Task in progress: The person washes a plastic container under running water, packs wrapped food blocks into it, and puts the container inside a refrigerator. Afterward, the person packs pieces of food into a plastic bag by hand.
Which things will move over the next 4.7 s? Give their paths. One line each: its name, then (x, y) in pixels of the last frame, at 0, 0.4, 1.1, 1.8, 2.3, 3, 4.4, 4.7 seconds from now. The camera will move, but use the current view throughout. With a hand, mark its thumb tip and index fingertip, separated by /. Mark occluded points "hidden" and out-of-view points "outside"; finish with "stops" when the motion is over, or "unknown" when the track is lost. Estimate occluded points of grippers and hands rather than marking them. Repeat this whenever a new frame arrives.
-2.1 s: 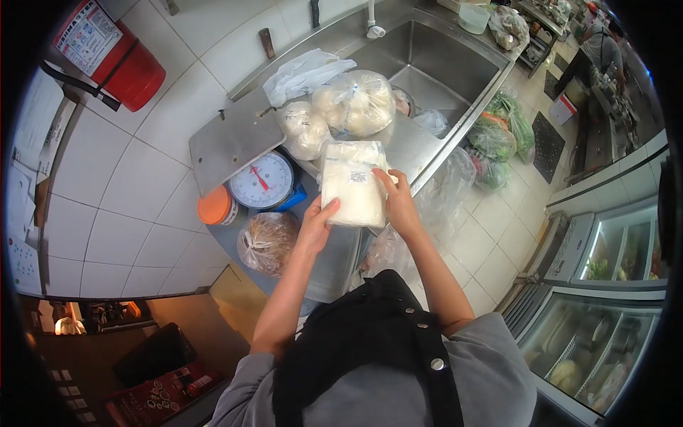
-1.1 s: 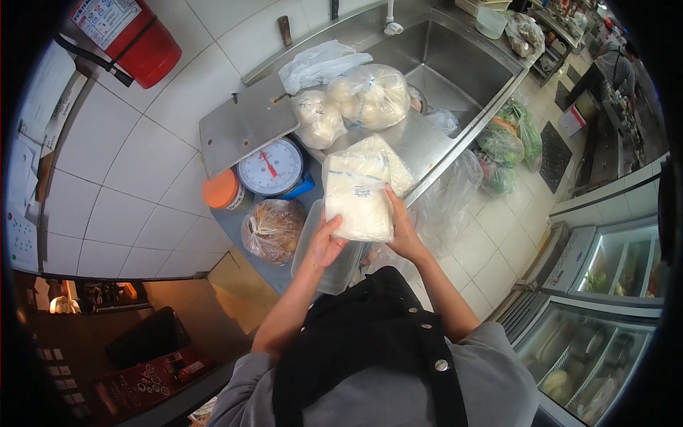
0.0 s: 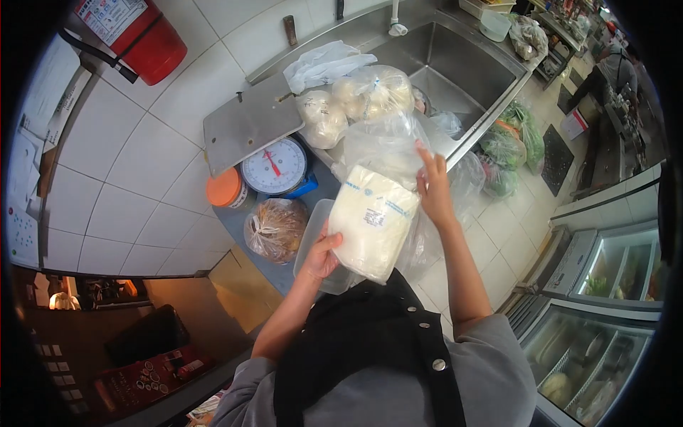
wrapped white food block: (371, 223) (356, 225) (340, 228) (323, 231) (318, 245) (304, 257) stops
wrapped white food block: hidden hidden hidden hidden hidden (374, 158) (402, 177) (404, 177)
wrapped white food block: (392, 162) (392, 162) (392, 162) (392, 162) (392, 162) (360, 167) hidden hidden
thin clear plastic bag: (385, 146) (455, 103) (437, 111) stops
clear plastic outer bag: (392, 162) (392, 162) (392, 162) (392, 162) (392, 162) (363, 166) (409, 180) (412, 181)
left hand: (339, 232)/(346, 209) (326, 242)/(335, 218) unknown
right hand: (417, 174)/(418, 144) (460, 120)/(475, 98) (386, 168)/(379, 157) (348, 230)/(347, 204) (346, 223)/(353, 189) (384, 179)/(389, 153) (430, 176)/(429, 175) (433, 178)/(436, 173)

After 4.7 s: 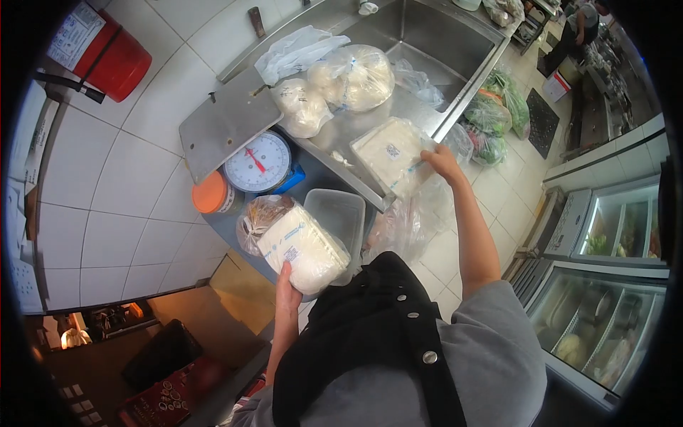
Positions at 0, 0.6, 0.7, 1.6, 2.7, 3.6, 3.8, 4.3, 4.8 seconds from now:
wrapped white food block: (305, 250) (307, 249) (306, 250) (295, 260) hidden (281, 269) (284, 264) (337, 244) (340, 273)
wrapped white food block: (393, 156) (392, 155) (391, 155) (382, 163) (348, 227) (338, 223) (346, 215) (377, 195) (330, 231)
clear plastic outer bag: (403, 159) (420, 157) (418, 158) (426, 157) stops
right hand: (423, 153)/(425, 148) (404, 163)/(418, 134) (400, 167)/(419, 135) (392, 169)/(410, 143) (350, 219)/(356, 202) (360, 215)/(353, 198) (369, 208)/(363, 189) (395, 190)/(393, 172) (340, 229)/(347, 213)

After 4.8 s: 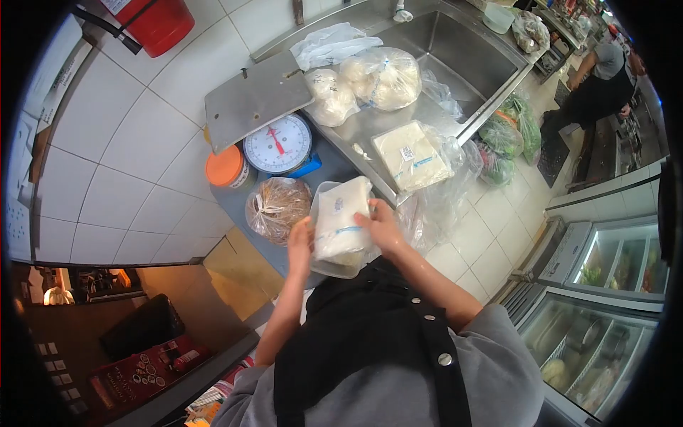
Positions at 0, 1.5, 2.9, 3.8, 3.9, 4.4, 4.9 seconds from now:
wrapped white food block: (344, 218) (338, 235) hidden hidden hidden hidden hidden
wrapped white food block: (411, 157) (414, 159) (334, 228) (336, 228) stops
left hand: (309, 222)/(313, 218) (329, 243)/(321, 226) (330, 252)/(324, 227) (337, 255)/(336, 234) (343, 260)/(342, 236) (326, 246)/(327, 229) (318, 242)/(318, 239)
right hand: (355, 215)/(363, 202) (422, 147)/(439, 138) (343, 212)/(331, 199) (343, 230)/(342, 224) (346, 233)/(345, 230) (339, 229)/(355, 217) (360, 244)/(366, 237)

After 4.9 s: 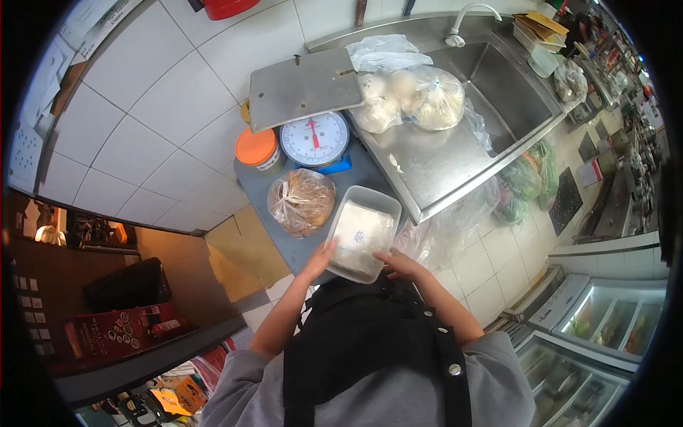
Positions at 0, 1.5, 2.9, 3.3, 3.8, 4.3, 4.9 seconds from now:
wrapped white food block: (361, 236) (391, 280) hidden hidden hidden hidden hidden
translucent rectangular plastic container: (363, 234) (395, 279) hidden hidden hidden hidden hidden
glass refrigerator door: (563, 389) (563, 389) outside (585, 419) (641, 308) (599, 298) (599, 298)
left hand: (336, 242)/(335, 239) (365, 292)/(362, 272) unknown
right hand: (377, 252)/(382, 247) (409, 305)/(406, 293) outside (570, 422)/outside (625, 315)/(622, 322) (613, 365)/(625, 353) unknown

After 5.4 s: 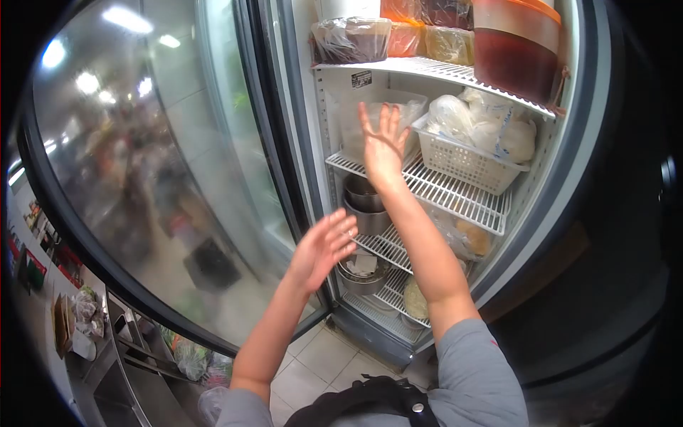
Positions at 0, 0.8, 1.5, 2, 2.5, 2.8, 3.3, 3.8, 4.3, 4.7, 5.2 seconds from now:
left hand: (324, 217)/(344, 214) outside outside unknown
right hand: (374, 137)/(366, 103) outside outside unknown

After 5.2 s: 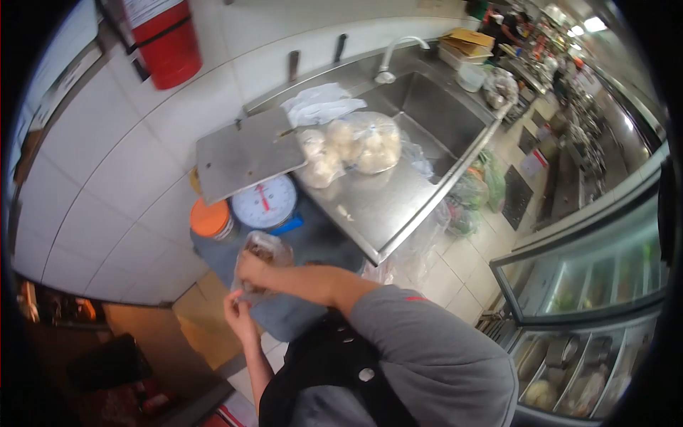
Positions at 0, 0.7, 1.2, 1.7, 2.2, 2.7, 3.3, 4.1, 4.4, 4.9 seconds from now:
wrapped brown food piece: hidden (246, 262) (250, 283) stops
wrapped brown food piece: hidden hidden hidden (258, 256) (295, 299) (290, 308) stops
wrapped brown food piece: hidden hidden hidden hidden hidden hidden (249, 270) (309, 291) (309, 291) hidden
wrapped brown food piece: hidden hidden hidden hidden hidden hidden hidden hidden (259, 262) (305, 290)
right hand: (247, 274)/(245, 270) (311, 258)/(318, 252) (263, 265)/(262, 265) (265, 242)/(265, 242) (291, 277)/(291, 277) (269, 276)/(266, 276) (267, 267)/(256, 253) (265, 268)/(262, 262) (270, 273)/(262, 264) (311, 290)/(320, 278)

